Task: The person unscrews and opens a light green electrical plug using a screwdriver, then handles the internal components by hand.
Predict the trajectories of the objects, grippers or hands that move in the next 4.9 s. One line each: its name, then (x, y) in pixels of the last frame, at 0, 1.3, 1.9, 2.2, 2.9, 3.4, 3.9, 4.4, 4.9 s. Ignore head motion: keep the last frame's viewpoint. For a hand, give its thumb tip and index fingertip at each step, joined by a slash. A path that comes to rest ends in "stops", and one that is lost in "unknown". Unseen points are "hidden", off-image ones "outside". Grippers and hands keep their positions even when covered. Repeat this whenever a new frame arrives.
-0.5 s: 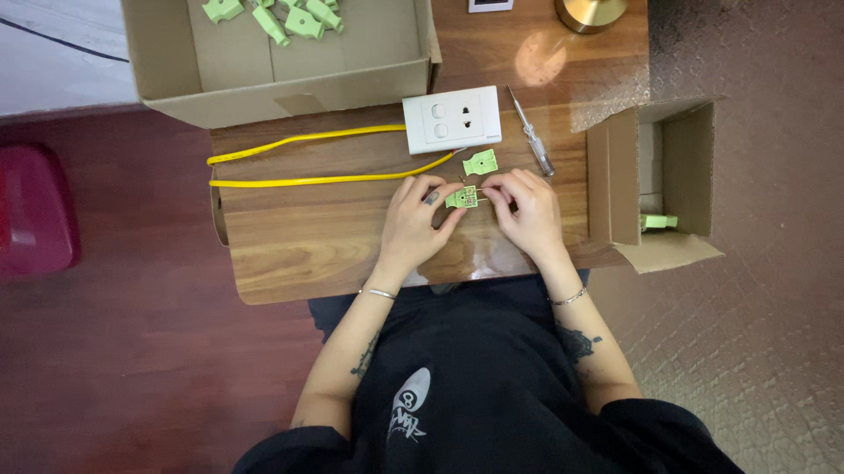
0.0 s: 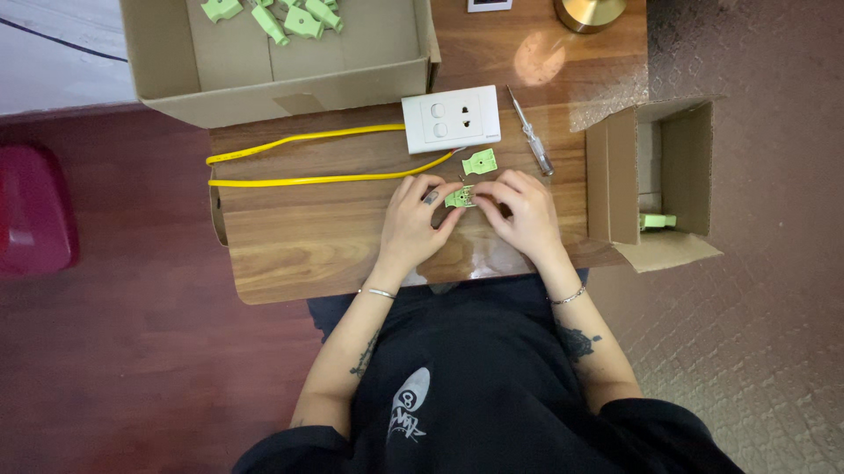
light green plug cover: (480, 162) (486, 165) (488, 165) (488, 166) (464, 194) stops
right hand: (475, 196)/(475, 192) (497, 173)/(490, 154) (491, 176)/(498, 152) (490, 183)/(500, 159) (472, 207)/(470, 183) stops

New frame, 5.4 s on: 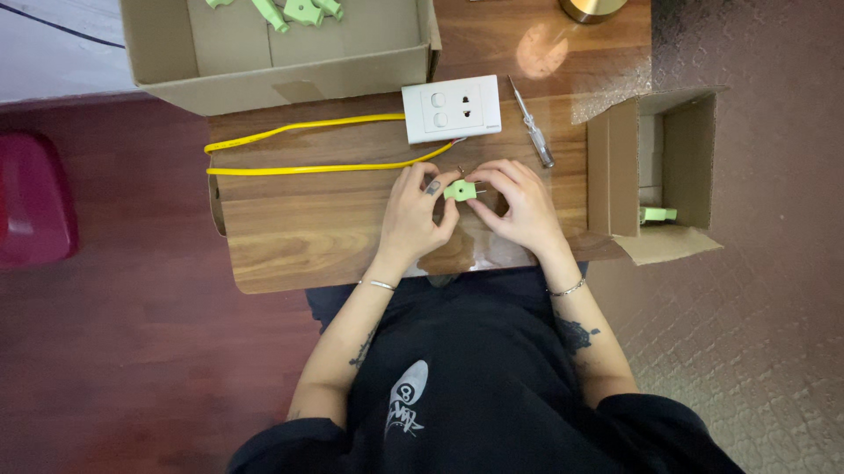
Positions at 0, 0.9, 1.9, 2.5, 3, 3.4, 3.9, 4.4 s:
light green plug body with metal prongs: (462, 192) (462, 191) (466, 189) (465, 189) (467, 191) (469, 190) (454, 163) (452, 163)
light green plug cover: (460, 190) (459, 190) (465, 188) (464, 188) (465, 190) (468, 189) (451, 164) (449, 164)
left hand: (451, 201)/(457, 176) (438, 181)/(437, 180) (461, 198)/(458, 189) (458, 201)/(459, 192) (455, 203)/(460, 187) (452, 199)/(460, 184) (451, 178)/(448, 165) (450, 177)/(446, 163)
right hand: (470, 202)/(469, 181) (469, 200)/(469, 179) (471, 200)/(469, 179) (471, 200)/(469, 178) (470, 201)/(468, 179) (472, 200)/(472, 177) (481, 180)/(479, 167) (465, 178)/(467, 169)

